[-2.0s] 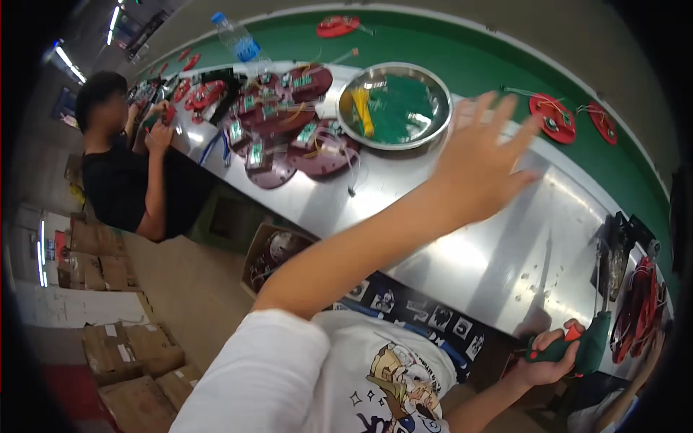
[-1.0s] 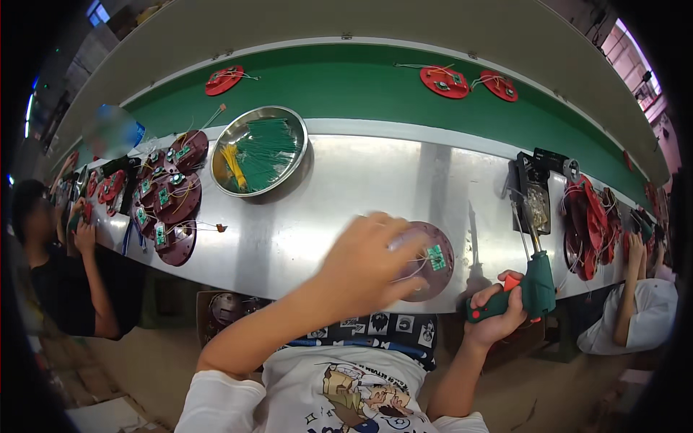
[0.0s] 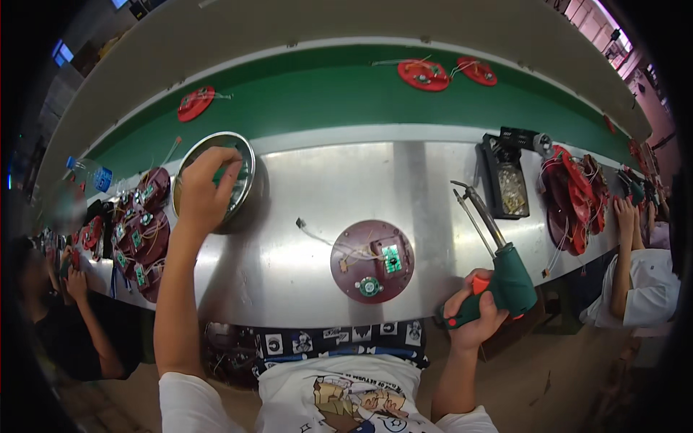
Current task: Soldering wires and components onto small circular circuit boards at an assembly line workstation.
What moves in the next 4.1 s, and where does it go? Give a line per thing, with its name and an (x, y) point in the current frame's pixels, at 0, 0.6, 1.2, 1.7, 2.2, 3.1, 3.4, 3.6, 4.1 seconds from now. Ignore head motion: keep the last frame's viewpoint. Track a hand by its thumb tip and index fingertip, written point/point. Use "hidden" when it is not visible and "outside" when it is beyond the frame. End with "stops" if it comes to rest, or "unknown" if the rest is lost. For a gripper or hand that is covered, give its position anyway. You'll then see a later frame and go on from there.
green soldering gun: (511, 279) (515, 278) (509, 288) (497, 313) (494, 314) (505, 305) stops
short green wire: hidden hidden (231, 159) (382, 272) (383, 268) stops
left hand: (238, 175)/(241, 168) (217, 172)/(219, 166) (236, 181)/(239, 174) (366, 284)/(367, 278) (369, 277)/(368, 270) (371, 274)/(371, 266) unknown
right hand: (489, 293)/(480, 273) (499, 296)/(486, 274) (486, 310)/(480, 279) (476, 334)/(469, 302) (475, 333)/(469, 304) (485, 327)/(475, 300) stops

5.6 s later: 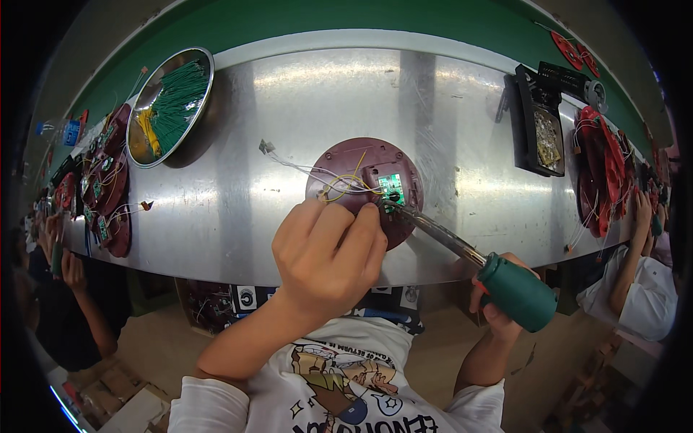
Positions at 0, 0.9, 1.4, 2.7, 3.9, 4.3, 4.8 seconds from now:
green soldering gun: (513, 290) (529, 280) (579, 249) (583, 256) (468, 299) (473, 290) (489, 287)
maroon disc with circuit board: (364, 195) (364, 195) (376, 175) outside stops
left hand: (365, 227)/(371, 212) (367, 220)/(372, 213) (374, 186)/(388, 123) (205, 100)/(210, 93) (290, 219)/(282, 207) stops
right hand: (483, 312)/(484, 269) (502, 306)/(497, 259) (559, 259)/(547, 229) (565, 256)/(553, 232) (428, 311)/(429, 277) (436, 314)/(433, 278) (452, 316)/(446, 267)

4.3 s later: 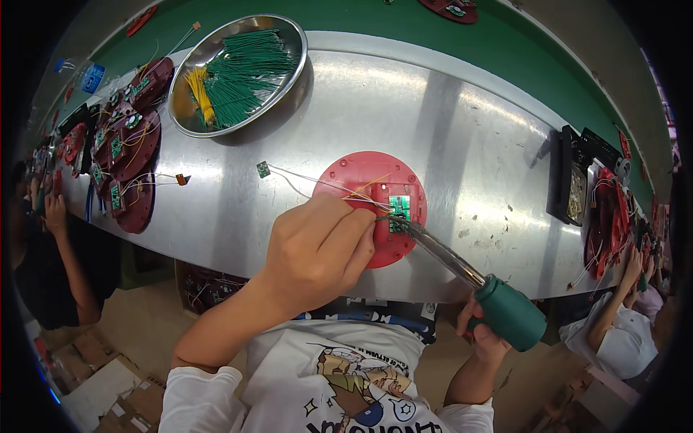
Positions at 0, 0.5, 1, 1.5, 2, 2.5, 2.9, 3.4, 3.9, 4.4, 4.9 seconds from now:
green soldering gun: (508, 311) (518, 310) (504, 316) (506, 315) (529, 306) (573, 294) (575, 288) (585, 279) (586, 273) (583, 281) (582, 288)
red disc with circuit board: (369, 209) (369, 209) (369, 209) (369, 209) (369, 209) (369, 211) outside (475, 4) stops
maroon disc with circuit board: (134, 145) (134, 145) (134, 145) (134, 145) (134, 145) (134, 145) (134, 145) (134, 145) (149, 143) (327, 222) (365, 192)
left hand: (363, 227)/(367, 217) (361, 226)/(365, 216) (361, 238)/(369, 225) (359, 236)/(370, 221) (360, 236)/(369, 221) (362, 227)/(352, 173) (466, 49)/(448, 36) (129, 120)/(127, 110) (144, 142)/(121, 161) (306, 207)/(322, 165) (383, 203)/(384, 171)
right hand: (478, 328)/(472, 297) (487, 331)/(483, 289) (473, 329)/(473, 294) (476, 330)/(474, 295) (499, 329)/(494, 289) (551, 304)/(547, 272) (563, 291)/(558, 268) (572, 277)/(563, 260) (572, 272)/(562, 258) (569, 281)/(562, 261) (567, 287)/(564, 266)

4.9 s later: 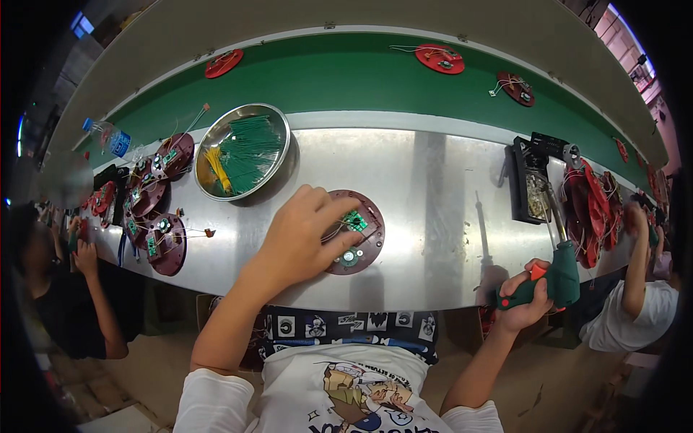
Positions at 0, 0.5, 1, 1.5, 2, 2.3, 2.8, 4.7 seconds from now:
green soldering gun: (562, 275) (562, 271) (562, 271) (563, 272) (563, 273) (560, 273) (467, 311) (477, 301)
short green wire: hidden hidden hidden hidden hidden (264, 118) (357, 224) (359, 227)
left hand: (355, 238)/(353, 214) (314, 222)/(315, 216) (362, 237)/(359, 197) (263, 128)/(268, 123) (272, 142)/(276, 135) (267, 138)/(271, 132) (344, 235)/(345, 227) (346, 238)/(351, 228)
right hand: (545, 279)/(539, 261) (545, 277)/(536, 259) (547, 277)/(539, 259) (547, 276)/(538, 259) (546, 277)/(537, 262) (544, 281)/(537, 262) (435, 324)/(437, 299) (444, 317)/(444, 295)

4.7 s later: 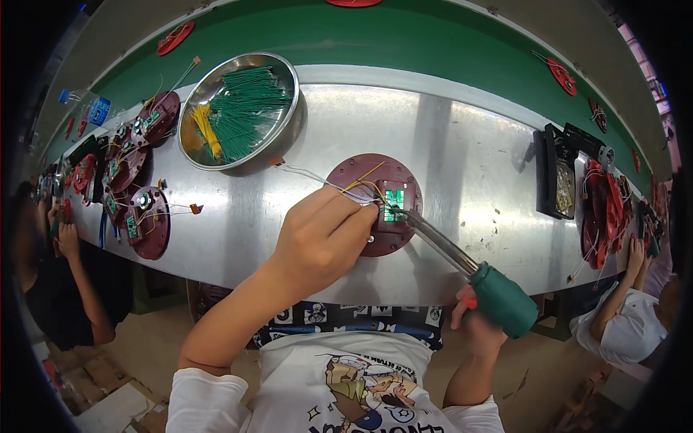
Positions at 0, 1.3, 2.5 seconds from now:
green soldering gun: (501, 299) (568, 301) (569, 282)
left hand: (365, 219)/(373, 207) (461, 50)/(446, 20) (269, 108)/(271, 104)
right hand: (467, 313)/(467, 288) (553, 293)/(550, 274) (552, 280)/(546, 260)

